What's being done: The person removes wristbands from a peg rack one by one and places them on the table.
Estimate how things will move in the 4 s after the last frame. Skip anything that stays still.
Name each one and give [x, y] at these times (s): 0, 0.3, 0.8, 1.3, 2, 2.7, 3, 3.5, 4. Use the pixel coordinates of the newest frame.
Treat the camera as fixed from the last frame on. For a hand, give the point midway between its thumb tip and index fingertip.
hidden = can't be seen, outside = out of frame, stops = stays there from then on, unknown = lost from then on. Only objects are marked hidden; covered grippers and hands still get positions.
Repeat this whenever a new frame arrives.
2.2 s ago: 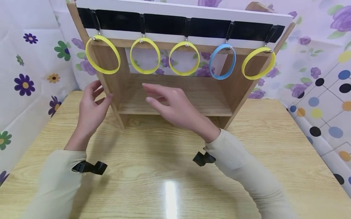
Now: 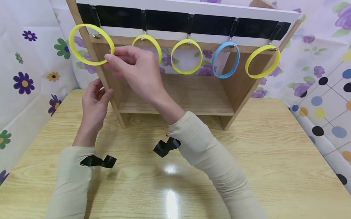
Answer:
yellow wristband: [92, 44] [86, 42] [101, 77] [126, 107] [164, 119] [195, 132] [202, 134] [201, 137] [198, 139]
right hand: [108, 58] [107, 57] [120, 88] [140, 109] [173, 120] [201, 130] [207, 134] [207, 137] [204, 137]

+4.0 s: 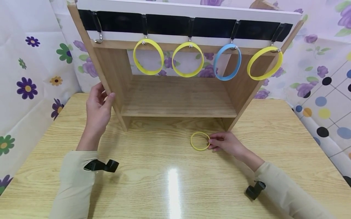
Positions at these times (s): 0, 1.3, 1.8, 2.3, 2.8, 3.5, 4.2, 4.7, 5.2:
yellow wristband: [149, 57] [149, 57] [149, 57] [149, 57] [149, 57] [145, 57] [138, 52] [146, 85] [166, 104]
right hand: [206, 140] [201, 127] [183, 114] [167, 92] [161, 75] [153, 69] [149, 68] [157, 89] [176, 103]

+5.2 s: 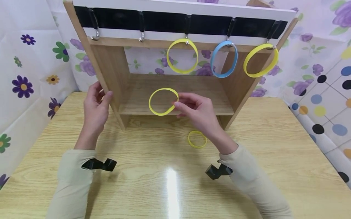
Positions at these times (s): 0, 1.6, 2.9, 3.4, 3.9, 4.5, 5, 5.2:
yellow wristband: [163, 102] [204, 132] [216, 140] stops
right hand: [173, 101] [209, 128] [221, 135] [221, 134] [216, 123] [201, 94] [190, 74] [186, 71]

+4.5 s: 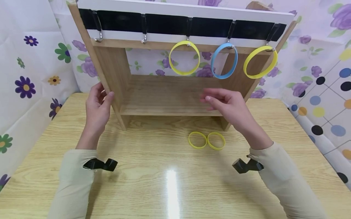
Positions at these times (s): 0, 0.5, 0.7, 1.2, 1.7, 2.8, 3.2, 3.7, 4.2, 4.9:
yellow wristband: [184, 58] [184, 58] [185, 58] [181, 56] [182, 48] [183, 97] [192, 109] [204, 118] [215, 125] [232, 133]
right hand: [202, 95] [191, 76] [187, 72] [187, 68] [189, 61] [189, 98] [198, 108] [209, 116] [219, 121] [234, 128]

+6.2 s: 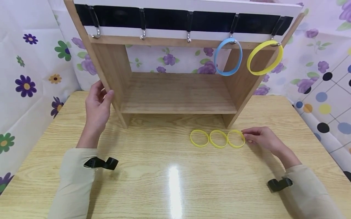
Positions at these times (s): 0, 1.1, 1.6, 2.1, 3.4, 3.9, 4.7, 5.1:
blue wristband: [228, 57] [228, 57] [228, 57] [228, 56] [223, 56] [208, 87] [203, 121] [199, 142]
right hand: [239, 133] [237, 106] [228, 85] [221, 76] [232, 62] [217, 87] [210, 118] [207, 136]

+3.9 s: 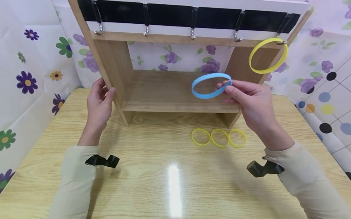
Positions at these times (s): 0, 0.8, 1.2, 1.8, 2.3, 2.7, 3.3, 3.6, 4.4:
blue wristband: [212, 86] [205, 120] [200, 141] [201, 155] stops
right hand: [220, 86] [213, 117] [209, 135] [207, 147] [208, 150] [207, 151] [211, 146] [217, 134] [256, 74]

